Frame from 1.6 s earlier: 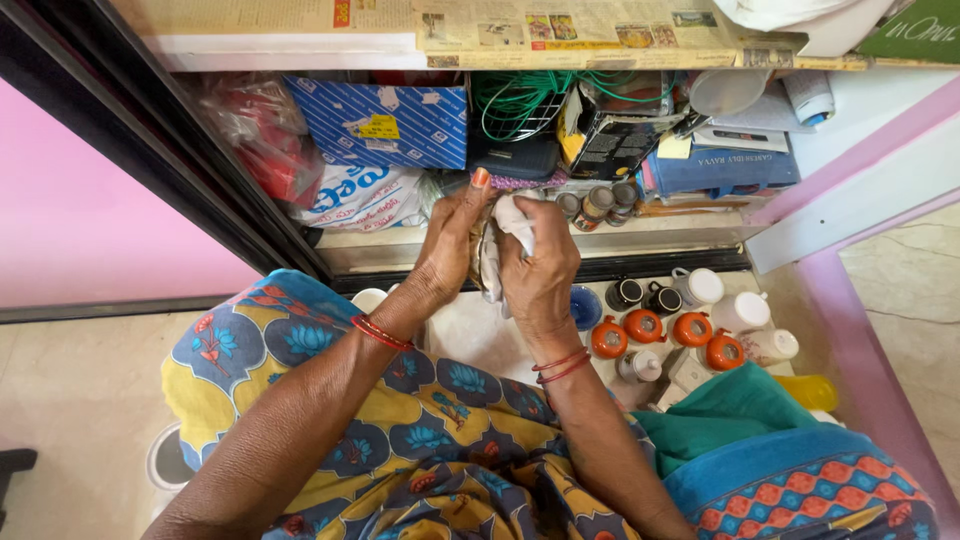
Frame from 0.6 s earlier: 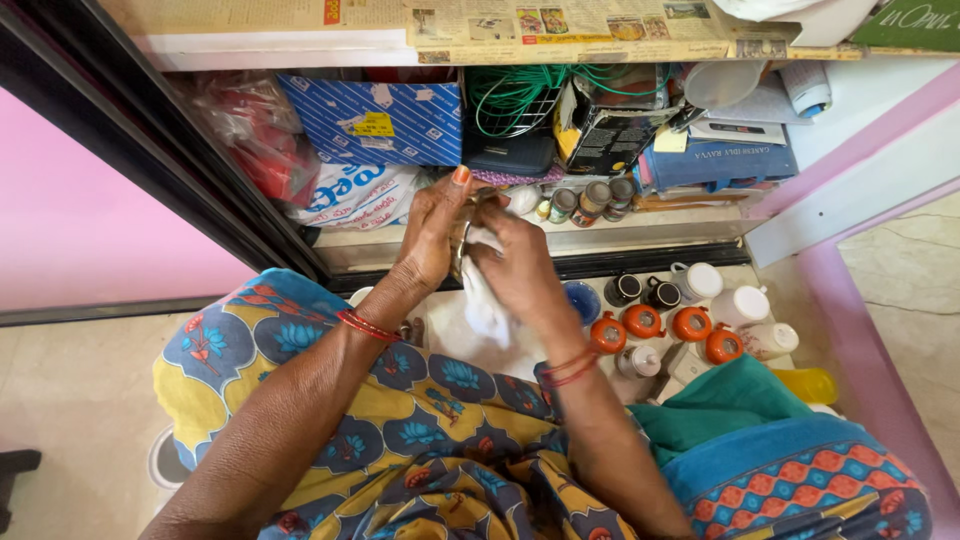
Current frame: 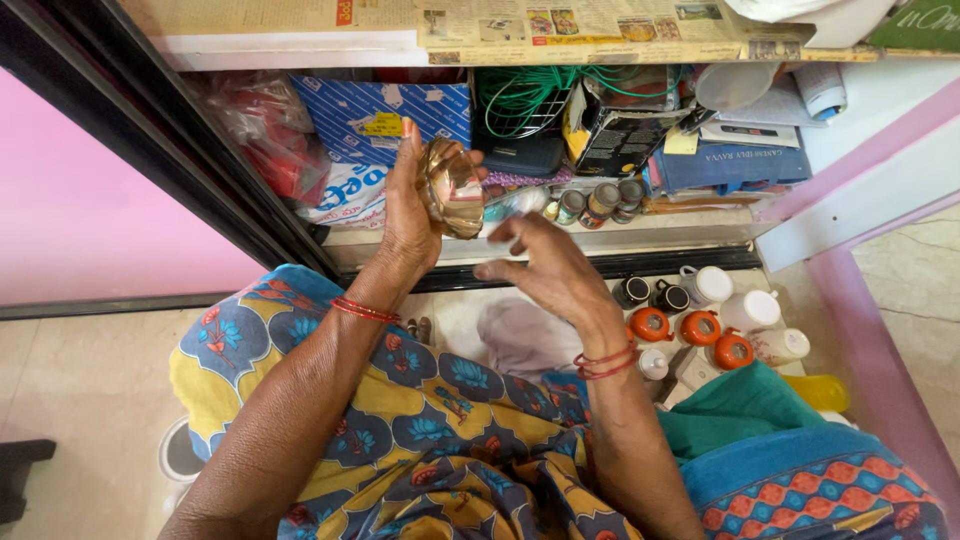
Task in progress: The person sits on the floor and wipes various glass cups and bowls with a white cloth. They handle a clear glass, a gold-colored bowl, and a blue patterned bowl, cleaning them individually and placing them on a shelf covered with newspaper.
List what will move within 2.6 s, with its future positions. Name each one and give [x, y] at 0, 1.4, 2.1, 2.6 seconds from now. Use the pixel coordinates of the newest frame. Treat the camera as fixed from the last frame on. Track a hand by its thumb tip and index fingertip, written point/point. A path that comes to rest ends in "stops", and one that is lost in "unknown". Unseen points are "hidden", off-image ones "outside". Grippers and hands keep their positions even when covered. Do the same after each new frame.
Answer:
gold-colored glass bowl: [451, 187] [528, 167] [516, 113] outside
left hand: [400, 131]/[454, 144] [522, 212]/[499, 111] [492, 174]/[477, 59] [534, 43]/outside
right hand: [477, 279]/[493, 243] [514, 230]/[573, 108] [531, 166]/[558, 56] [560, 37]/outside

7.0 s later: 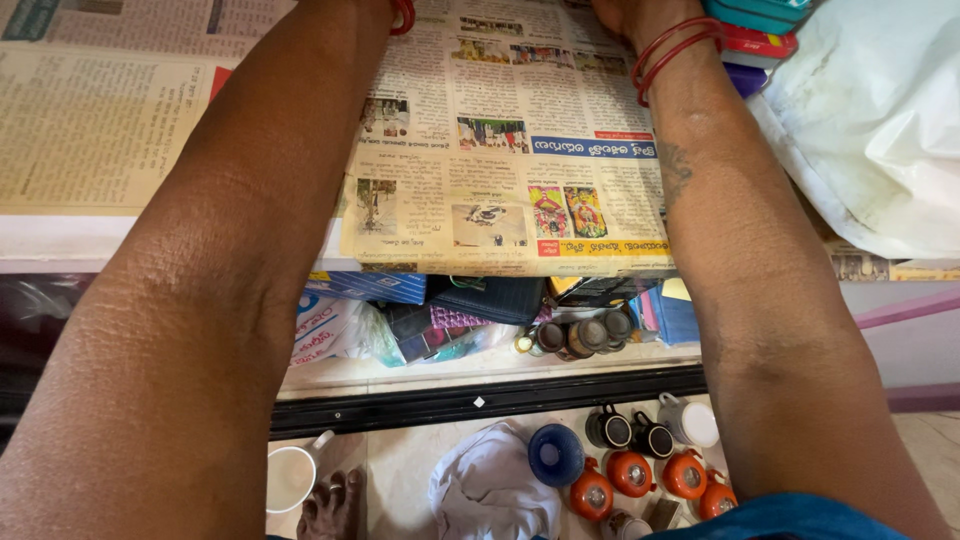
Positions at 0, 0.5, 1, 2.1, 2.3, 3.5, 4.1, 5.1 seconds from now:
white cloth: [492, 483] [492, 483] [492, 483] [492, 483] [492, 483] [492, 483] [492, 483] [498, 450]
blue patterned glass bowl: [555, 453] [555, 453] [555, 453] [555, 453] [555, 453] [558, 402] [556, 406] [438, 469]

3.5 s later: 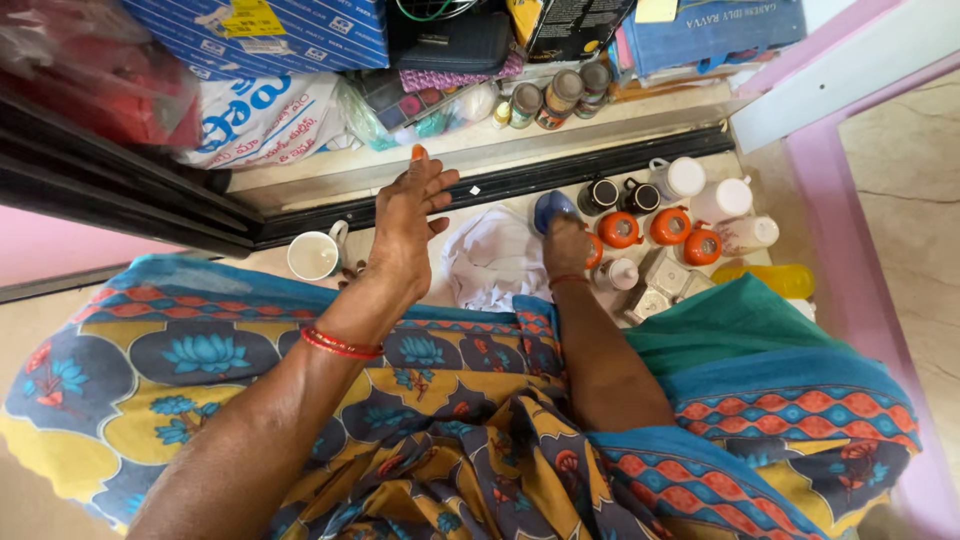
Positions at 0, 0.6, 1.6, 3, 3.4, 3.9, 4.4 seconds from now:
white cloth: [492, 260] [492, 260] [503, 264] [411, 193] [414, 199] [424, 229] [421, 219]
blue patterned glass bowl: [554, 212] [545, 192] [424, 183] hidden [393, 156] stops
left hand: [416, 154]/[440, 167] [434, 162]/[447, 175] [378, 133]/[409, 144] [370, 123]/[395, 132] [377, 128]/[395, 140] [377, 130]/[401, 148] [370, 120]/[394, 140]
right hand: [559, 227]/[558, 226] [560, 183]/[558, 182] [481, 308]/[471, 266] [422, 163]/[400, 142] [400, 194]/[395, 178] stops

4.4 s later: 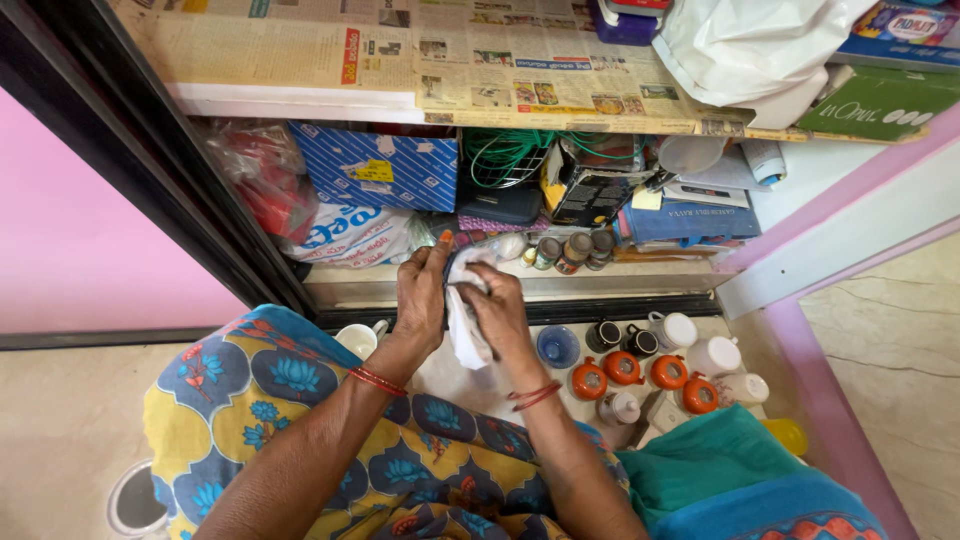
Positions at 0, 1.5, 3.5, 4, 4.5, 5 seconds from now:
white cloth: [468, 307] [518, 307] hidden hidden [451, 348] [438, 348]
blue patterned glass bowl: [450, 267] [500, 262] hidden hidden hidden [410, 279]
left hand: [444, 239]/[455, 254] [470, 244]/[486, 243] [465, 282]/[469, 288] [449, 288]/[453, 291] [454, 278]/[457, 279] [394, 255]/[400, 257]
right hand: [460, 289]/[451, 275] [552, 247]/[535, 235] unknown

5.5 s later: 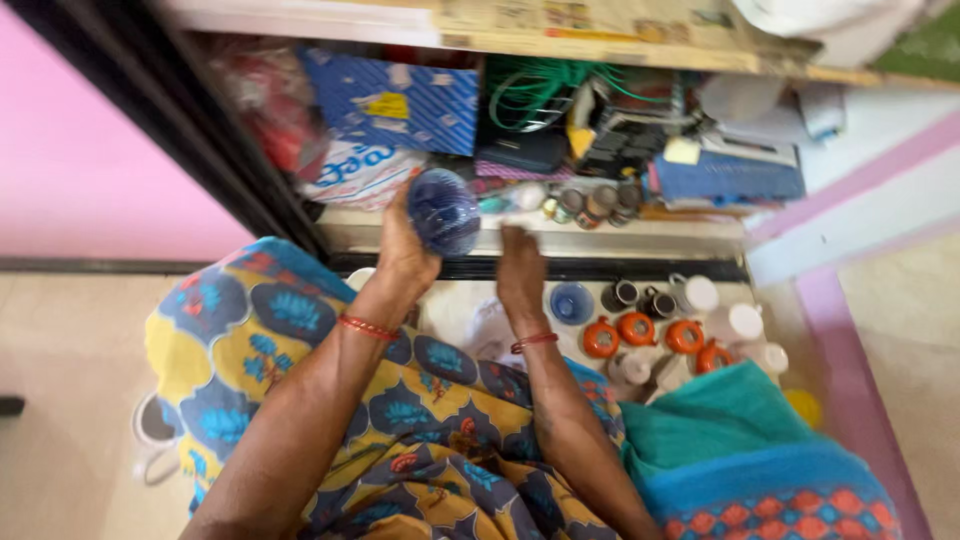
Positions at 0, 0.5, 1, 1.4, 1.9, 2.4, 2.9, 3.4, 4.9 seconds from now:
blue patterned glass bowl: [444, 212] [475, 183] [500, 182] [506, 190] [528, 125] outside outside outside hidden
left hand: [407, 176]/[427, 179] [430, 160]/[459, 163] [512, 224]/[477, 142] [513, 226]/[487, 159] [514, 169]/[511, 65] outside outside outside [537, 227]/[526, 186]
right hand: [507, 237]/[504, 225] [474, 208]/[473, 197] [533, 189]/[530, 170] [491, 248]/[528, 144] [502, 192]/[572, 74] outside outside outside [565, 305]/[569, 306]

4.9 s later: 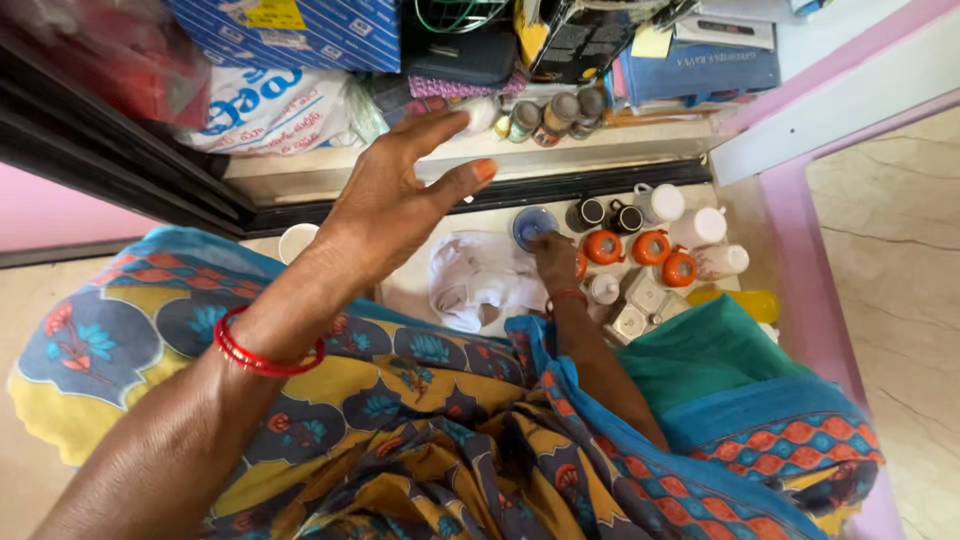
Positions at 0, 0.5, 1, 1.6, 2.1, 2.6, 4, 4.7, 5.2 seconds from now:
white cloth: [480, 279] [480, 279] [480, 279] [480, 279] [483, 278] [447, 277] [414, 193] [419, 200] [423, 153]
blue patterned glass bowl: [534, 226] [539, 217] [506, 186] [396, 141] [411, 143] [405, 148] [391, 129] [400, 146] [381, 142]
left hand: [495, 175]/[472, 115] [489, 155]/[459, 117] [457, 132]/[435, 123] [343, 83]/[378, 95] [359, 82]/[382, 85] [369, 85]/[399, 111] [377, 80]/[400, 106] [387, 78]/[409, 102] [373, 73]/[400, 94]
right hand: [529, 238]/[534, 237] [528, 248]/[528, 241] [521, 181]/[516, 181] [493, 97]/[455, 106] [457, 312]/[454, 261] [468, 255]/[463, 231] [419, 155]/[434, 118] [417, 168]/[418, 130] [416, 169]/[412, 124]

